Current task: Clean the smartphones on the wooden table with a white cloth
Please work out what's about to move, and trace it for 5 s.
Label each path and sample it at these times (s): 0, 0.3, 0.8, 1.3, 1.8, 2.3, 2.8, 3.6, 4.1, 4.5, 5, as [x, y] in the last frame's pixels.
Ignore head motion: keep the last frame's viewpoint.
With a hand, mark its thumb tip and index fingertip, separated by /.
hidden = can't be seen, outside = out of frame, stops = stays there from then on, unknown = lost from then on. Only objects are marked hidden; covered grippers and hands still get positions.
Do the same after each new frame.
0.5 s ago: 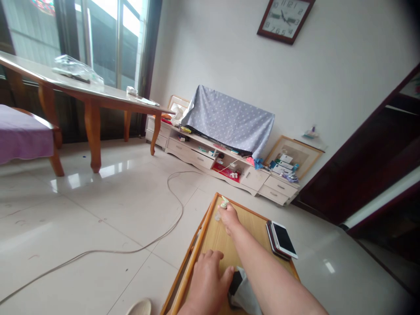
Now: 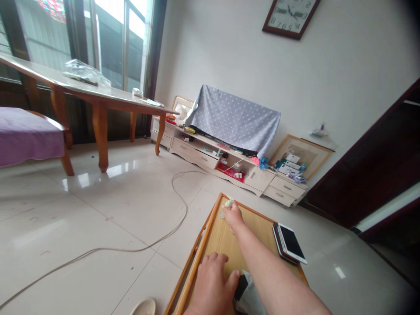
white cloth: [251, 297] [251, 297] [251, 297] [253, 293] [261, 296] [260, 292] [239, 283] [268, 285] [246, 275] [266, 276] [260, 302]
left hand: [235, 272]/[230, 263] [235, 273]/[230, 263] [241, 292]/[235, 271] [241, 312]/[240, 276] [244, 312]/[241, 289] [243, 312]/[240, 287] [239, 301]/[241, 291] [243, 313]/[241, 289] [244, 304]/[241, 289] [244, 313]/[241, 288] [246, 314]/[242, 288]
right hand: [223, 206]/[226, 201] [234, 213]/[237, 209] [271, 294]/[270, 310] [263, 307]/[260, 302] [273, 297]/[271, 301] [266, 301]/[257, 289] [251, 300]/[238, 283] [269, 304]/[264, 287] [254, 295]/[248, 277] [269, 296]/[263, 277] outside/[257, 298]

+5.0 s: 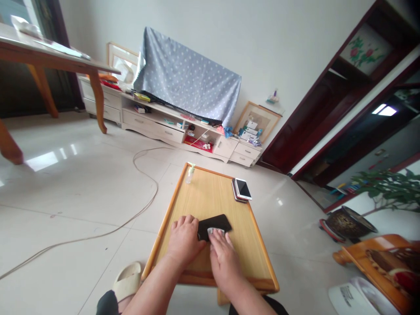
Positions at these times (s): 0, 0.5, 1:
white cloth: [215, 232] [209, 229] [211, 214]
right hand: [217, 244]/[211, 230] [210, 238]/[204, 227] [213, 223]/[208, 216]

